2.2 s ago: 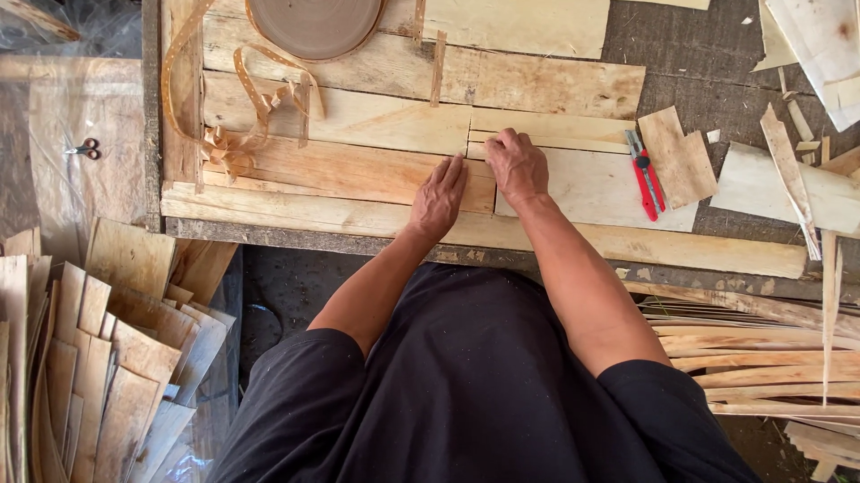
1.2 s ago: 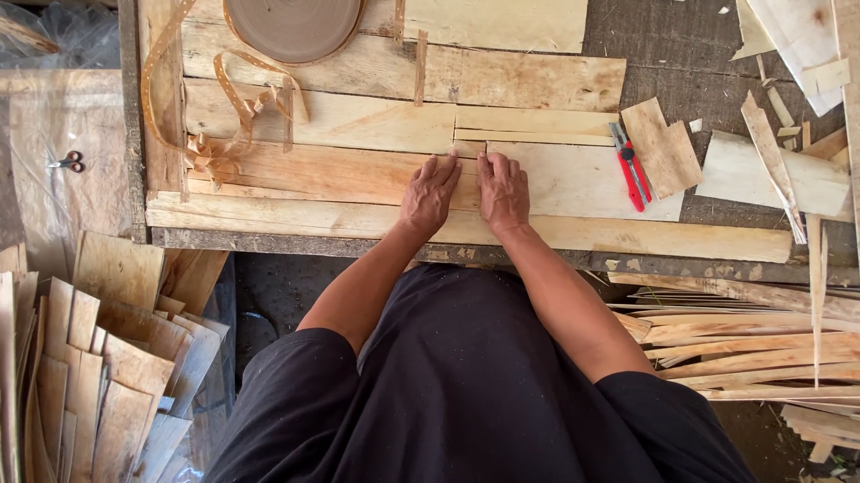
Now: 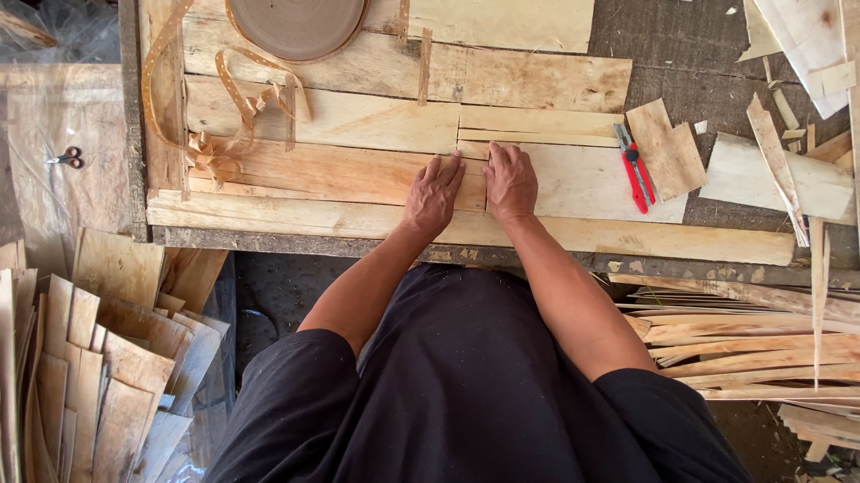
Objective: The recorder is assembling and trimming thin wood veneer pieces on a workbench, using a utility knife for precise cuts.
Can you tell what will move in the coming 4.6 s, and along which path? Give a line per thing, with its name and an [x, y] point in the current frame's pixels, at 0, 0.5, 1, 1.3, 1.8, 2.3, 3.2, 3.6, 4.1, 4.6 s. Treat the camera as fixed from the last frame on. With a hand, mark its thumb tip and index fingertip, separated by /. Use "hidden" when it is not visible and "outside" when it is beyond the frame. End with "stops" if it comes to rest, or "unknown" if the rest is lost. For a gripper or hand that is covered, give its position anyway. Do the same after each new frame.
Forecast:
strip of perforated brown tape: [212, 157] [212, 157] [212, 157] [212, 157] [212, 157] [212, 157] [212, 157] [199, 141] [188, 105] [171, 114]
left hand: [448, 193]/[460, 161] [449, 195]/[462, 163] [448, 192]/[462, 159] [450, 194]/[465, 161] [452, 190]/[466, 159] [450, 191]/[462, 161] [239, 143]/[217, 118] [244, 140]/[255, 138] [168, 97]/[174, 93] [142, 86]/[158, 84]
right hand: [485, 170]/[494, 142] [486, 160]/[492, 142] [493, 162]/[501, 140] [489, 169]/[489, 148] [500, 177]/[490, 149] [494, 183]/[496, 152] [482, 195]/[484, 170] [466, 194]/[465, 172] [462, 184]/[456, 166] [316, 146]/[299, 120]

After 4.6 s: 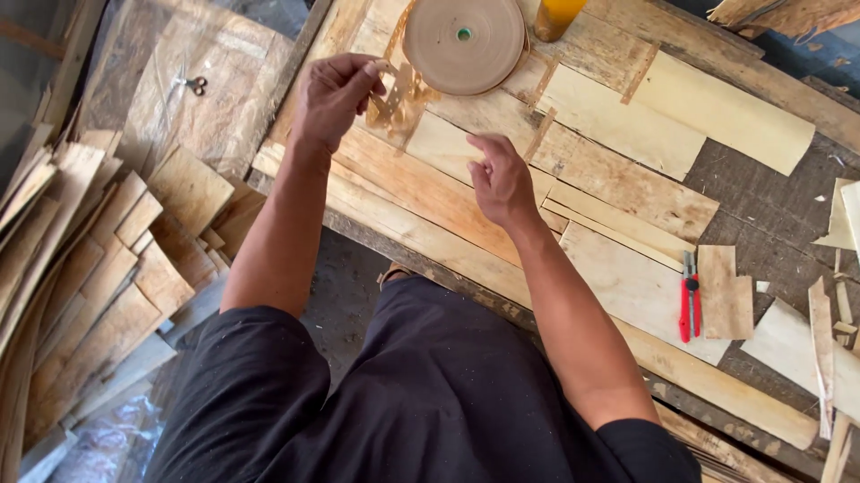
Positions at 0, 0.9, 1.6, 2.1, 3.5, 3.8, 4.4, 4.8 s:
strip of perforated brown tape: [383, 91] [369, 77] [402, 126] [414, 136] [615, 289] [590, 265] [516, 190] [504, 172]
curly loose tail of tape roll: [407, 91] [390, 121] [366, 109] [387, 69] stops
yellow plastic cup: [558, 16] [558, 16] [558, 16] [558, 16] [572, 25] [531, 79] [483, 142] [486, 135]
left hand: [375, 61]/[385, 65] [339, 37]/[350, 40] [404, 128]/[408, 123] [417, 125]/[418, 135] outside/[555, 7] [515, 87]/[510, 98] [456, 148]/[467, 138] [505, 164]/[507, 160]
right hand: [473, 164]/[470, 138] [383, 120]/[385, 119] [405, 128]/[408, 129] [421, 126]/[423, 131] [651, 284]/[659, 287] [625, 256]/[634, 257] [531, 182]/[532, 174] [504, 166]/[508, 163]

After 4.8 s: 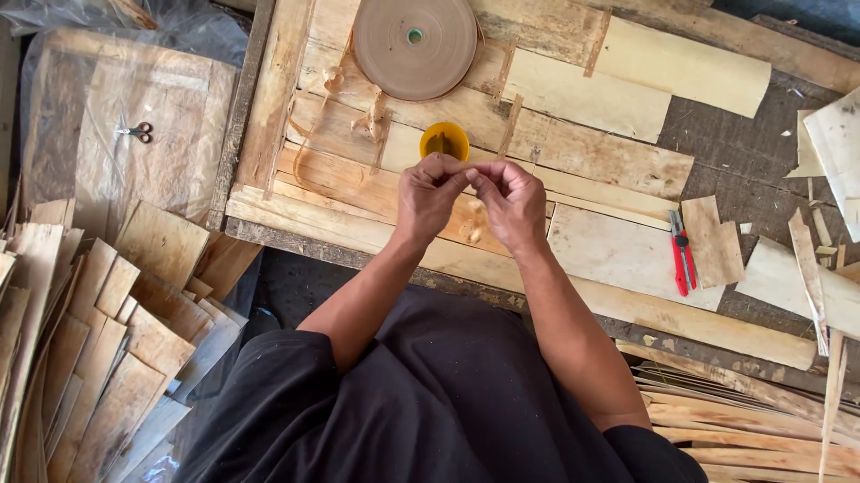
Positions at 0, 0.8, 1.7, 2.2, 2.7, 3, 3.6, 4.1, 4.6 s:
strip of perforated brown tape: [473, 181] [523, 176] [514, 169] [479, 169] [418, 196] [470, 210] [441, 178] [445, 154] [438, 157]
left hand: [473, 174]/[474, 168] [529, 164]/[526, 161] [510, 149]/[505, 155] [451, 152]/[437, 155] [390, 156]/[379, 153] [470, 179]/[472, 176] [417, 153]/[412, 144] [401, 126]/[369, 103] [449, 151]/[423, 163]
right hand: [472, 175]/[475, 170] [522, 183]/[520, 193] [545, 191]/[547, 197] [544, 190]/[546, 195] [538, 214]/[553, 217] [500, 199]/[483, 184] [460, 205]/[471, 187] [466, 164]/[466, 163] [443, 149]/[450, 146]

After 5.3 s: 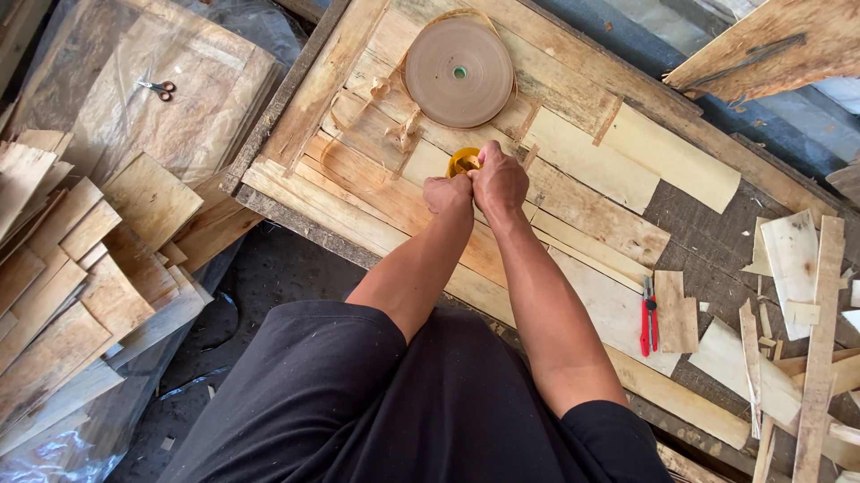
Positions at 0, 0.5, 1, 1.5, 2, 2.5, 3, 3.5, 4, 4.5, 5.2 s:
strip of perforated brown tape: [468, 165] [468, 164] [482, 170] [524, 177] [495, 160] [486, 163] [479, 158] [474, 156] [464, 141] [472, 151] [462, 149]
left hand: [465, 178]/[447, 181] [465, 175]/[448, 177] [463, 174]/[448, 174] [469, 168]/[450, 175] [511, 180]/[467, 134] [457, 159]/[451, 155] [460, 146]/[462, 122] [466, 145]/[469, 129] [439, 102]/[450, 86] [453, 143]/[452, 127] [435, 135]/[438, 121]
right hand: [469, 172]/[484, 160] [472, 172]/[485, 156] [492, 161]/[507, 154] [537, 164]/[560, 158] [514, 150]/[536, 138] [520, 153]/[532, 145] [478, 196]/[472, 160] [464, 176]/[462, 135] [463, 186]/[465, 171] [465, 182]/[463, 153] [465, 184]/[462, 168]

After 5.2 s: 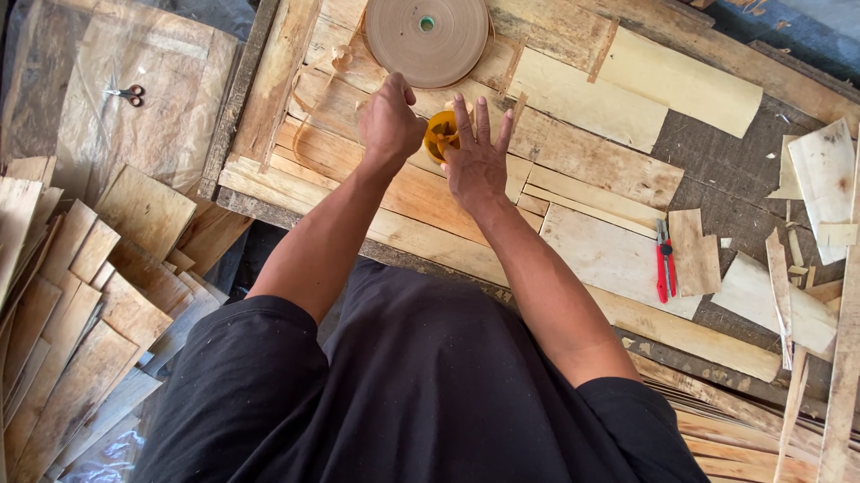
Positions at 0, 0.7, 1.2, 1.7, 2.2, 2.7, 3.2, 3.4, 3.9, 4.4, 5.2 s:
strip of perforated brown tape: [438, 131] [414, 128] [383, 120] [338, 112] [295, 114] hidden hidden hidden hidden [604, 251] [530, 256]
left hand: [407, 120]/[406, 105] [384, 109]/[378, 95] [330, 93]/[312, 75] [234, 60]/[199, 53] [137, 72]/[84, 51] unknown
right hand: [447, 168]/[442, 151] [445, 165]/[440, 148] [444, 164]/[437, 143] [445, 156]/[432, 141] [449, 153]/[430, 139] [450, 157]/[434, 142] [412, 197]/[424, 147] [438, 252]/[460, 191] [552, 258]/[580, 230] [603, 245]/[628, 218] [632, 243]/[674, 210]

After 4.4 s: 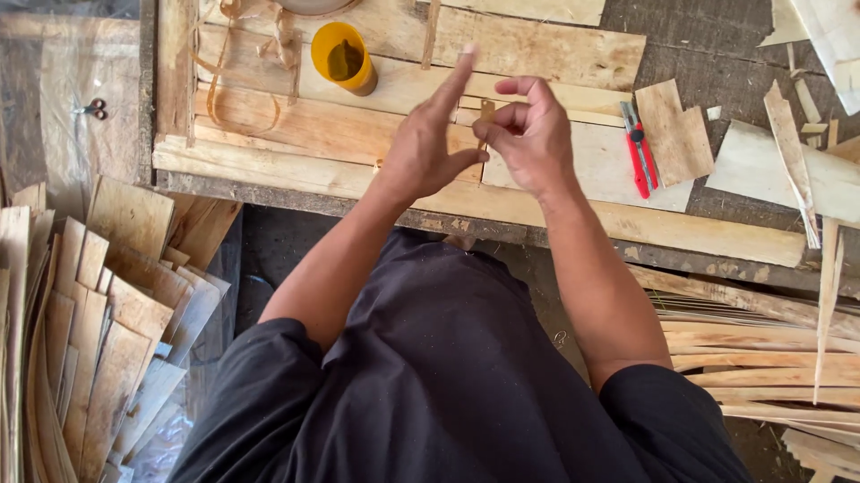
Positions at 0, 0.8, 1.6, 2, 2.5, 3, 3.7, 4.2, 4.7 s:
strip of perforated brown tape: [484, 134] [402, 156] [356, 236] [446, 207] [457, 194] [459, 180] [457, 184] [449, 167] [452, 150]
left hand: [485, 162]/[472, 56] [413, 135]/[416, 136] [371, 214]/[364, 219] [430, 208]/[428, 209] [446, 201]/[446, 200] [447, 186]/[445, 188] [445, 187]/[444, 191] [447, 171]/[444, 175] [446, 158]/[442, 160]
right hand: [477, 126]/[499, 91] [516, 118]/[549, 68] [470, 181]/[472, 140] [473, 178]/[474, 144] [472, 180]/[474, 145] [473, 180]/[473, 143] [491, 148]/[467, 129] [490, 149]/[471, 126] [463, 148]/[470, 132]

